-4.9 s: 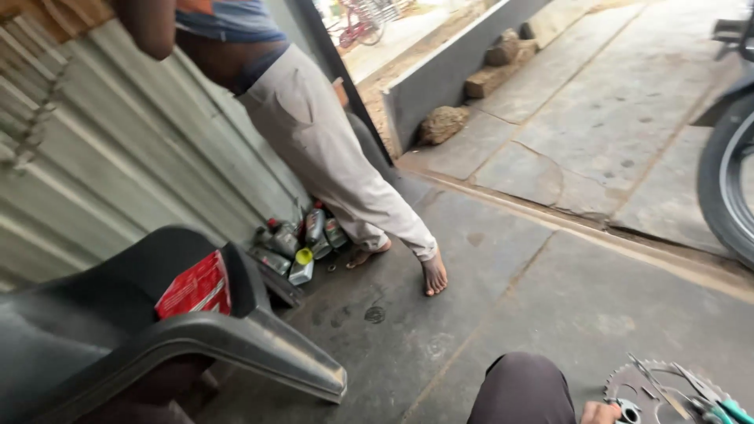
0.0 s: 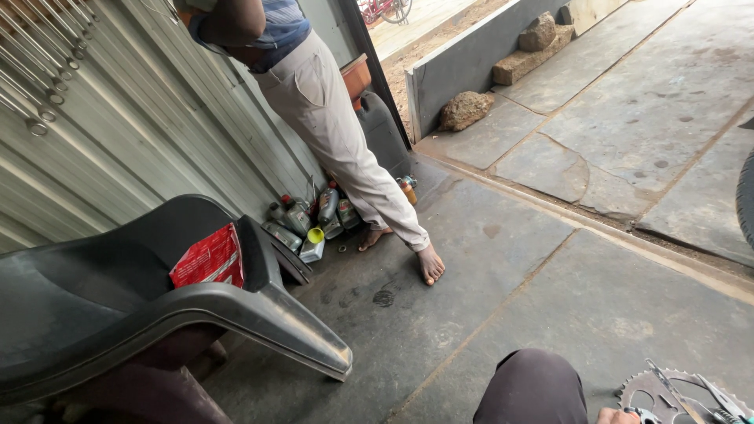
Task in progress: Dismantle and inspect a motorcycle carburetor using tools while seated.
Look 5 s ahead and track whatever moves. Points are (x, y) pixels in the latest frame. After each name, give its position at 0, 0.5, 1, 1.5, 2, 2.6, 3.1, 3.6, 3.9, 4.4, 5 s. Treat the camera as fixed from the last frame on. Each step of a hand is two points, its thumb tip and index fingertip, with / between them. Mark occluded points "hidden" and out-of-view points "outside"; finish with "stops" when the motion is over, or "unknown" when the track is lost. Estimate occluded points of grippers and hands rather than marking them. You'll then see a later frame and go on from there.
grey metal carburetor: hidden hidden outside outside outside outside outside outside outside outside (641, 420)

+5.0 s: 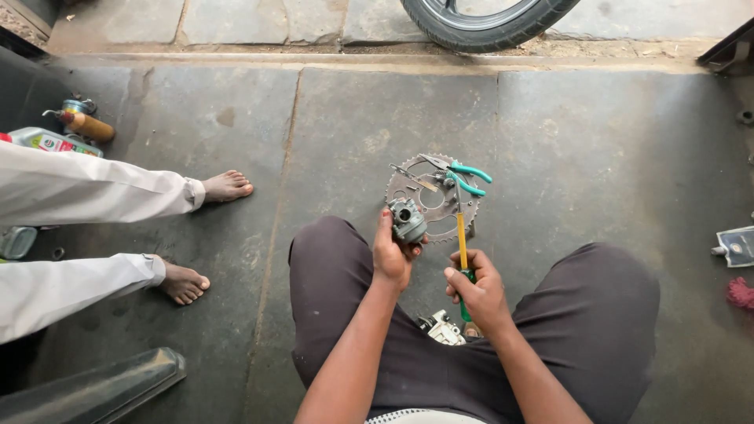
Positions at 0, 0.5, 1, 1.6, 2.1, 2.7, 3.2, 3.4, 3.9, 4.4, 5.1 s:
grey metal carburetor: (406, 220) (443, 225) (451, 232) (405, 226) (386, 224) (390, 224) (389, 229) (399, 223) (425, 234) stops
yellow screwdriver with green handle: (463, 251) (486, 241) (483, 232) (442, 228) (422, 214) (418, 207) stops
left hand: (384, 213)/(408, 206) (437, 238)/(436, 209) (451, 248)/(450, 215) (400, 216)/(396, 205) (361, 216)/(382, 202) (355, 221)/(393, 204) (379, 222)/(397, 212) (389, 212)/(407, 210) (407, 219)/(431, 220) (411, 222)/(431, 232) (414, 226)/(430, 233)
right hand: (449, 272)/(453, 257) (458, 258)/(467, 249) (465, 251)/(469, 248) (450, 262)/(452, 236) (431, 241)/(431, 219) (424, 205)/(419, 192) (425, 201)/(427, 194) (443, 242)/(441, 234) (443, 249)/(441, 239) stops

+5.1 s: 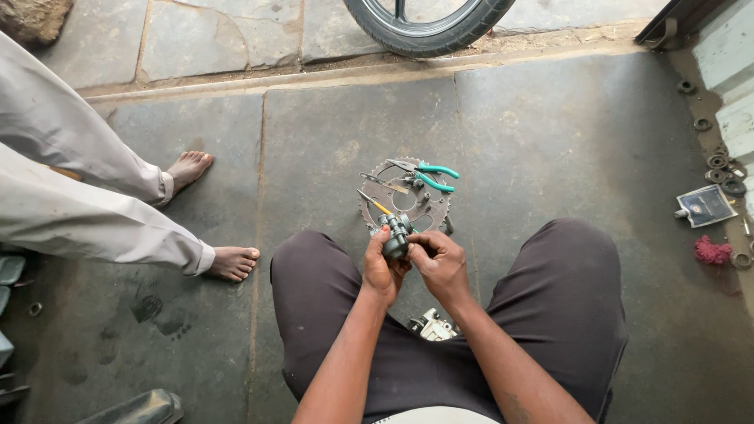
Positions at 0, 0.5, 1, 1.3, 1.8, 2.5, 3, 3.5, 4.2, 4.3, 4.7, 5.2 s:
grey metal carburetor: (396, 237) (397, 241) (392, 232) (386, 229) (386, 228) (385, 227) (390, 227) (389, 227) (368, 222) (363, 221) (357, 232) (341, 238)
yellow screwdriver with green handle: (384, 210) (384, 210) (384, 210) (384, 210) (384, 210) (384, 210) (384, 210) (384, 210) (384, 210) (384, 210) (397, 226) (375, 258)
left hand: (382, 229)/(399, 234) (385, 231)/(401, 232) (394, 236)/(386, 219) (401, 243)/(383, 220) (408, 245)/(369, 208) (397, 244)/(372, 212) (393, 245)/(378, 217) (390, 244)/(377, 218) (361, 229)/(365, 218) (352, 227)/(361, 220) (332, 233)/(357, 227) (316, 239)/(339, 227)
right hand: (412, 247)/(409, 240) (421, 235)/(417, 227) (417, 243)/(414, 223) (412, 246)/(410, 235) (414, 248)/(407, 231) (413, 243)/(410, 237) (412, 241)/(409, 242) (413, 241)/(410, 241) (430, 226)/(432, 220) (422, 237)/(425, 225) (416, 252)/(422, 242) (368, 237)/(360, 234)

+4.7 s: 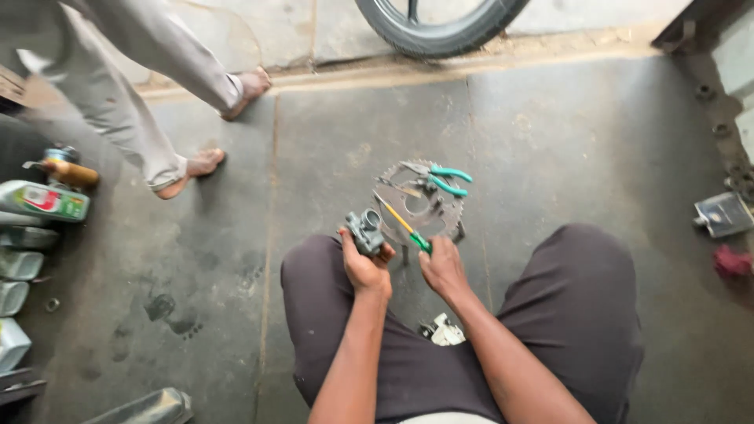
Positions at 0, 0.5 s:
grey metal carburetor: (365, 232) (349, 238)
yellow screwdriver with green handle: (405, 226) (376, 264)
left hand: (340, 233)/(365, 226) (324, 238)/(347, 226)
right hand: (423, 252)/(430, 241) (374, 236)/(366, 233)

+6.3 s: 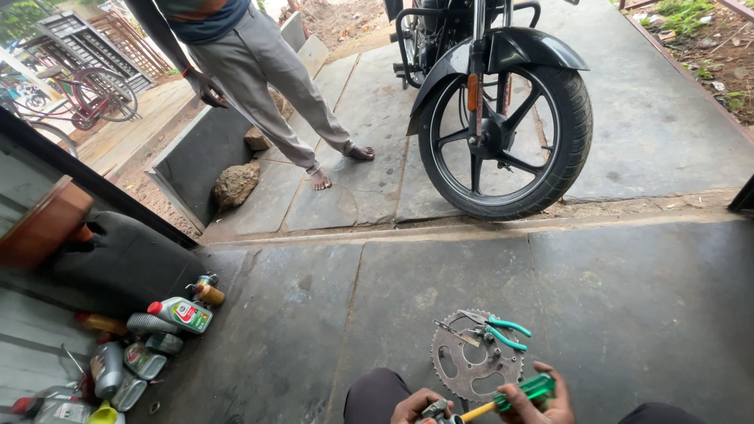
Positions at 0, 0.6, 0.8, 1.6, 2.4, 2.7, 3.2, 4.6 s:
grey metal carburetor: (437, 415) (422, 358) (431, 358) (419, 359) (412, 347) (416, 345) stops
yellow screwdriver with green handle: (489, 406) (495, 369) (498, 370) (487, 407) (484, 385) (480, 387) (481, 386) (475, 400)
left hand: (436, 418)/(445, 409) (393, 345)/(422, 339) (407, 347)/(435, 351) (396, 343)/(421, 345) (388, 336)/(414, 334) (393, 336)/(415, 332) (408, 341)/(418, 335) (413, 342)/(409, 332)
right hand: (513, 384)/(535, 368) (551, 383)/(537, 384) (553, 383)/(538, 386) (546, 400)/(536, 404) (545, 404)/(538, 401) (540, 403)/(533, 402) (538, 405)/(534, 404) outside/(497, 408)

